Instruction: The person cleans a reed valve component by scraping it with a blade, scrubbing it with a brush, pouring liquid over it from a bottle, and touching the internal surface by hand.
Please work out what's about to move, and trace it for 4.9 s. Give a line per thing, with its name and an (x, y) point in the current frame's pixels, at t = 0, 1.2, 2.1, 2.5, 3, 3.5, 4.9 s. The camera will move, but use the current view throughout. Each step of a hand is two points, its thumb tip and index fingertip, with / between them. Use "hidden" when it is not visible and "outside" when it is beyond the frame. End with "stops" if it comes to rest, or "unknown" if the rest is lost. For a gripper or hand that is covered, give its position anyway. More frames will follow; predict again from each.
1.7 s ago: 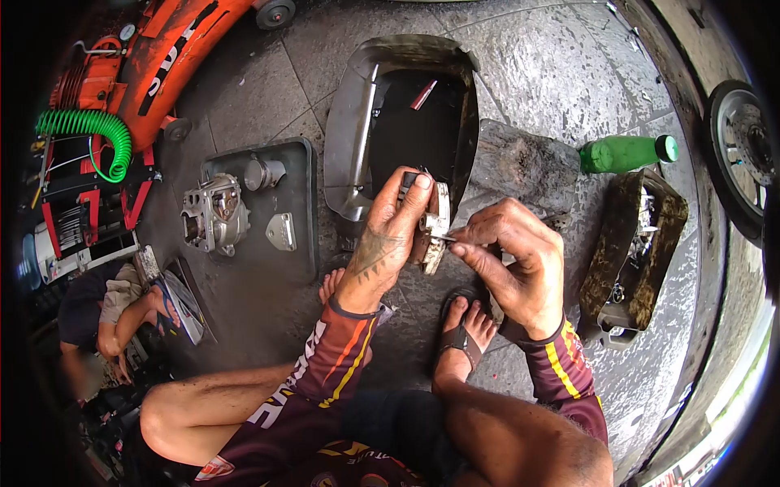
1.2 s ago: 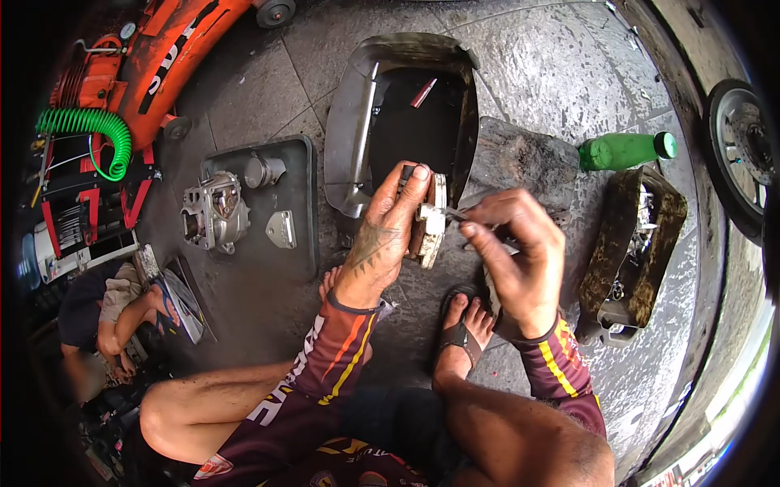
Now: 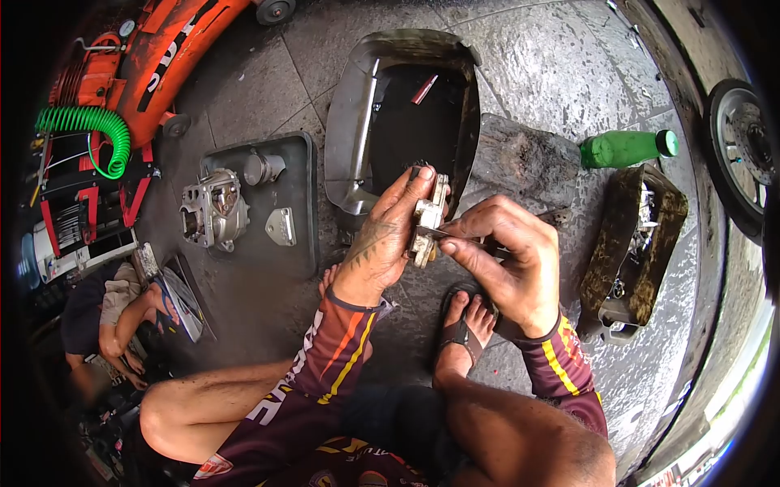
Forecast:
small metal scraper blade: (431, 233) (475, 176) (440, 182) (419, 217) (417, 215) (445, 197) (446, 187)
left hand: (417, 162)/(442, 183) (393, 172)/(441, 181) (400, 172)/(450, 171) (405, 172)/(457, 171) (415, 176)/(462, 176) (410, 168)/(460, 168) (405, 175)/(459, 168)
right hand: (449, 244)/(460, 237) (489, 192)/(496, 182) (452, 195)/(466, 194) (436, 228)/(454, 224) (433, 226)/(451, 221) (450, 208)/(462, 202) (464, 195)/(469, 184)

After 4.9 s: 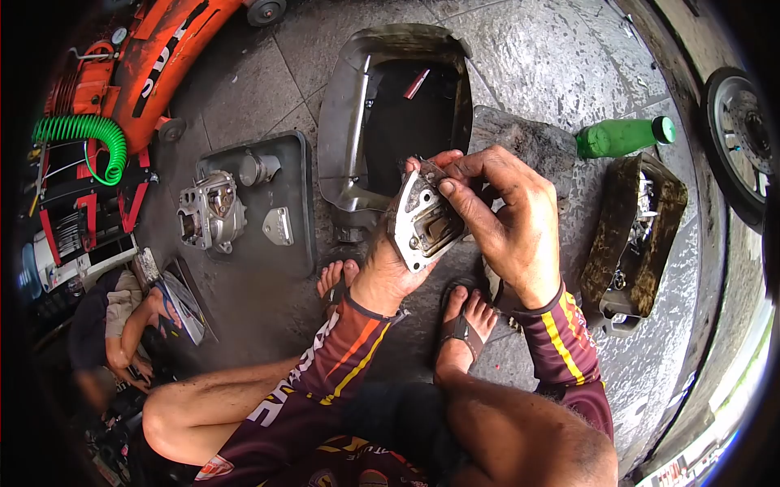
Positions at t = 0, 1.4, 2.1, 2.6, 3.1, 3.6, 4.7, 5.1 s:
small metal scraper blade: (436, 179) (454, 182) (447, 182) (440, 183) (467, 175) (436, 194) (439, 186) (434, 185)
left hand: (396, 169)/(451, 160) (407, 175)/(463, 174) (405, 167)/(466, 164) (402, 175)/(462, 164) (415, 170)/(466, 169) (414, 169)/(467, 165) (389, 163)/(435, 143) (371, 175)/(413, 138)
right hand: (455, 187)/(460, 175) (475, 190)/(480, 181) (466, 196)/(470, 181) (460, 193)/(465, 183) (477, 195)/(482, 181) (461, 203)/(470, 195) (452, 199)/(462, 192) (448, 199)/(457, 193)

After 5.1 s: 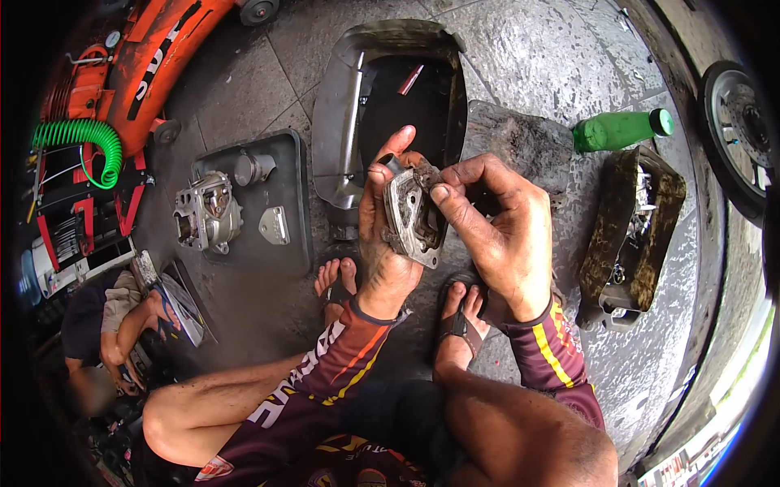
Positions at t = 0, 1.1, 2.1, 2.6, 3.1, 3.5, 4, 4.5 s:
silver reed valve component: (413, 214) (399, 217) (400, 219) (390, 191) (387, 170) (381, 163) (365, 149) (380, 159)
small metal scraper blade: (428, 180) (432, 186) (395, 212) (500, 198) (531, 233) hidden hidden hidden
wooden-handled wire brush: hidden hidden hidden (493, 223) (493, 223) (524, 225) (533, 237) (528, 263)
left hand: (364, 171)/(407, 134) (344, 168)/(397, 130) (349, 168)/(401, 132) (362, 161)/(397, 138) (327, 136)/(397, 127) (323, 142)/(390, 128) (306, 133)/(377, 113) (325, 138)/(373, 111)
right hand: (443, 195)/(452, 188) (441, 198)/(451, 186) (416, 229)/(424, 217) (509, 209)/(516, 200) (538, 258)/(537, 241) (476, 236)/(485, 231) (485, 253)/(500, 247) (503, 306)/(512, 276)

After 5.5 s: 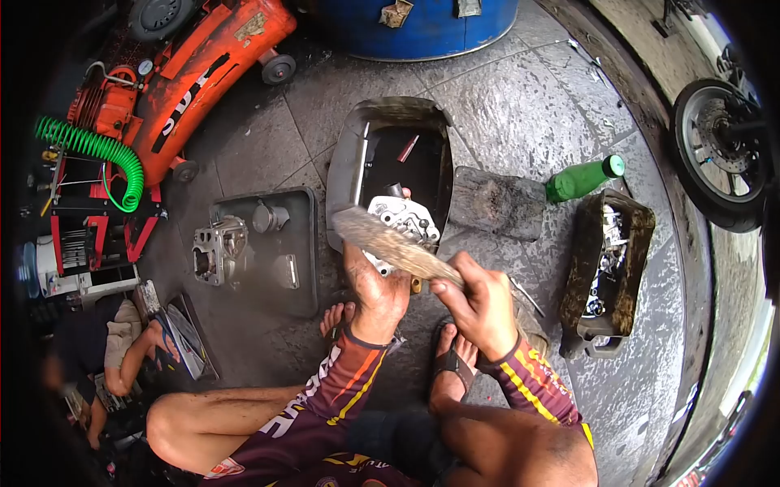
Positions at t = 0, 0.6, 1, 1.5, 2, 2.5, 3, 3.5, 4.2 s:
silver reed valve component: (401, 229) (367, 225) (380, 233) (380, 219) (401, 228) (398, 238) (432, 247) (388, 213) (388, 227)
wooden-handled wire brush: (400, 250) (431, 223) (394, 209) (382, 239) (465, 164) (415, 207) (445, 160) (460, 231) (443, 207)
left hand: (348, 218)/(380, 193) (321, 214)/(351, 183) (340, 217)/(371, 184) (333, 213)/(370, 183) (348, 216)/(385, 187) (351, 218)/(384, 190) (384, 232)/(414, 203) (344, 203)/(379, 179) (344, 212)/(377, 182)
right hand: (438, 278)/(456, 274) (447, 268)/(455, 267) (424, 258)/(436, 262) (414, 283)/(425, 285) (475, 221)/(478, 233) (432, 259)/(442, 265) (458, 229)/(469, 244) (466, 284)/(465, 280) (454, 261)/(458, 260)

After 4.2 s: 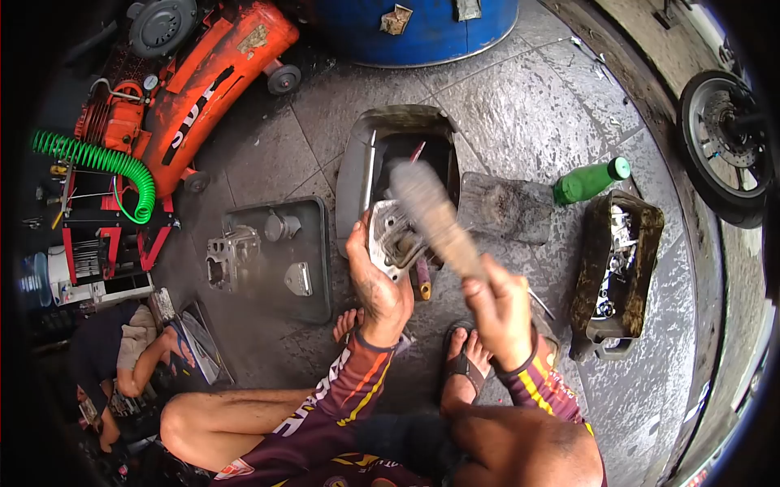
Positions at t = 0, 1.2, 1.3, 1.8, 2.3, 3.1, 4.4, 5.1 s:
silver reed valve component: (395, 237) (371, 241) (390, 251) (397, 256) (380, 250) (362, 250) (353, 256) (387, 266)
wooden-handled wire brush: (440, 225) (421, 228) (424, 214) (428, 220) (430, 226) (422, 224) (434, 258) (400, 236)
left hand: (351, 224)/(383, 194) (318, 233)/(346, 197) (336, 242)/(367, 209) (342, 248)/(373, 211) (325, 246)/(354, 205) (309, 250)/(337, 204) (291, 250)/(332, 197) (325, 250)/(357, 209)
right hand: (458, 271)/(463, 269) (426, 280)/(431, 274) (434, 268)/(439, 267) (435, 271)/(438, 271) (432, 276)/(439, 274) (425, 273)/(432, 272) (427, 292)/(435, 280) (414, 283)/(434, 277)

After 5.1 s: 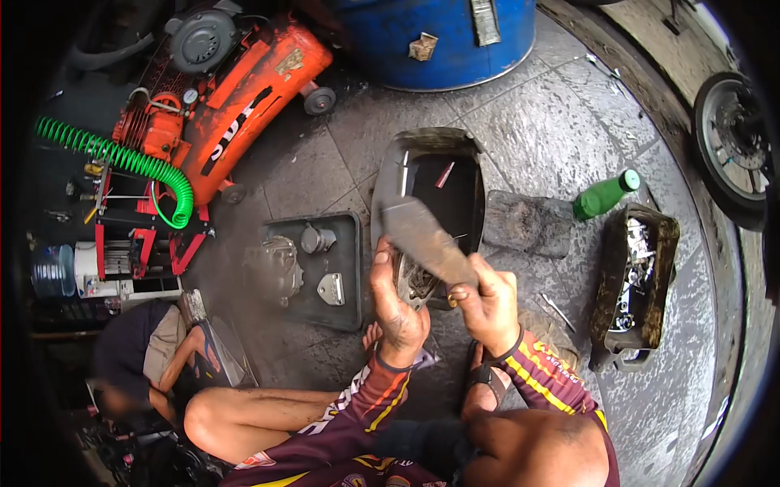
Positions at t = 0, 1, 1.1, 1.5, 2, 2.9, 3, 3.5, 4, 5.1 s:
silver reed valve component: (418, 270) (366, 248) (372, 232) (343, 232) (361, 224) (421, 221) (420, 221) (337, 202) (405, 217) (414, 219)
wooden-handled wire brush: (430, 246) (410, 239) (386, 261) (429, 265) (526, 305) (551, 285) stops
green plastic bottle: (604, 195) (604, 195) (604, 195) (604, 195) (604, 195) (604, 195) (604, 195) (607, 178) (471, 239) (454, 263)
left hand: (364, 254)/(393, 220) (319, 243)/(345, 202) (316, 243)/(338, 196) (295, 237)/(314, 192) (315, 217)/(337, 185) (391, 228)/(418, 183) (400, 243)/(417, 184) (302, 143)/(356, 176) (370, 191)/(408, 195) (395, 186)/(430, 190)
right hand: (442, 285)/(460, 280) (434, 284)/(452, 275) (409, 297)/(425, 282) (443, 295)/(451, 285) (532, 327)/(538, 322) (587, 238)/(627, 221) (576, 230)/(619, 214) (582, 189)/(611, 182) (527, 262)/(536, 216) (512, 287)/(529, 258)

